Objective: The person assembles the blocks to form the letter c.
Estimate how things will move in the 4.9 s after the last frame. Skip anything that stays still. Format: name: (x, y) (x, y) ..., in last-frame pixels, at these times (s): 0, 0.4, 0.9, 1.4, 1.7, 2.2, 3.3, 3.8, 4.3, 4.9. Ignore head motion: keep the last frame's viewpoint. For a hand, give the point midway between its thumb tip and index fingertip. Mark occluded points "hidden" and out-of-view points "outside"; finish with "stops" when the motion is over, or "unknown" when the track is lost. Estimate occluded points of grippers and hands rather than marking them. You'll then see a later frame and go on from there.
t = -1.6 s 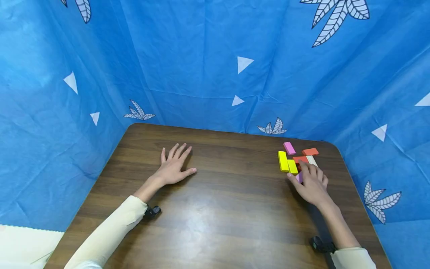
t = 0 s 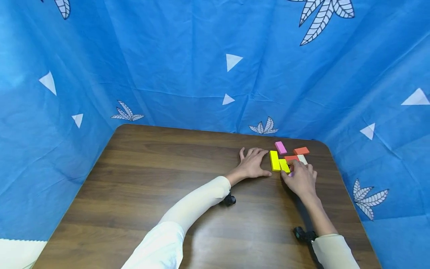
long yellow block: (275, 161) (275, 160) (275, 160) (272, 159) (266, 157) (249, 156) (211, 162) (204, 164) stops
yellow block: (284, 166) (284, 166) (284, 166) (284, 165) (282, 163) (279, 160) (258, 153) (249, 151) (243, 150) (238, 150)
left hand: (271, 163) (277, 161) (276, 159) (274, 160) (267, 158) (250, 157) (212, 164) (204, 165) (201, 166) (201, 164)
right hand: (287, 169) (288, 171) (287, 170) (288, 169) (287, 168) (284, 163) (262, 154) (252, 151) (247, 150) (241, 149)

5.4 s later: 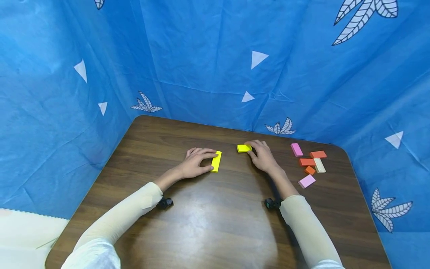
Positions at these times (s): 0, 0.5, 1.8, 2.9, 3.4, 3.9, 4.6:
yellow block: (245, 149) (237, 148) (226, 147) stops
right hand: (247, 147) (239, 146) (227, 146) (225, 145) (225, 145) (225, 145) (241, 142)

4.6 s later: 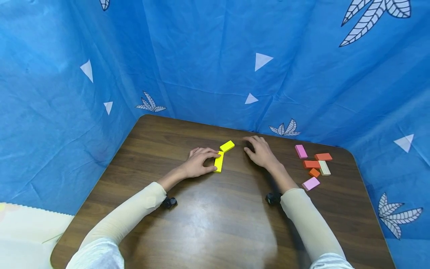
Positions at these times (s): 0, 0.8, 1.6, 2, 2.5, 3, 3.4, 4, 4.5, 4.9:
bright pink block: (301, 151) (300, 151) (301, 152) (302, 152) (301, 151) (297, 150) (293, 150) (285, 147) (278, 146) (273, 146)
right hand: (244, 143) (300, 145) (305, 154) (305, 154) (305, 152) (302, 150) (298, 150) (289, 147) (281, 146) (275, 145)

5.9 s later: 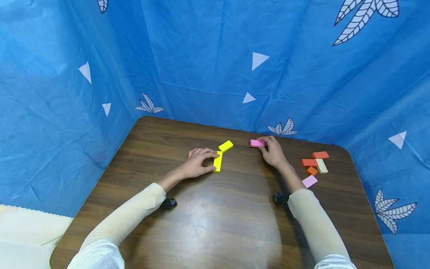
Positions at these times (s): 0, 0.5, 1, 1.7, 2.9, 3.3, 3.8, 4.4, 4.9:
bright pink block: (257, 143) (250, 143) (245, 142) (241, 142) stops
right hand: (260, 143) (252, 142) (246, 141) (242, 141) (240, 142) (243, 141) (267, 147) (300, 157) (313, 162)

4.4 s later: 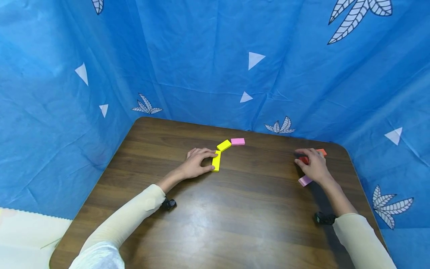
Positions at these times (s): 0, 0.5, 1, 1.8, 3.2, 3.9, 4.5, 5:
red-orange block: (304, 160) (307, 160) (306, 160) (299, 156) (281, 151) (272, 149) (267, 147) (262, 145)
right hand: (298, 156) (310, 161) (309, 161) (301, 157) (282, 151) (273, 148) (268, 147) (263, 145)

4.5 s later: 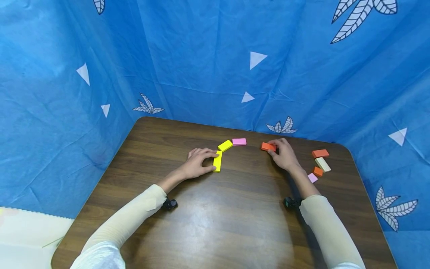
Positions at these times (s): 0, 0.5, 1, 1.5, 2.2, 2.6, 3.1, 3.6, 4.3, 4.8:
red-orange block: (269, 147) (263, 146) (259, 144) (257, 144) stops
right hand: (270, 147) (264, 145) (260, 144) (257, 144) (255, 144) (254, 143) (254, 143) (256, 143) (301, 170) (313, 181)

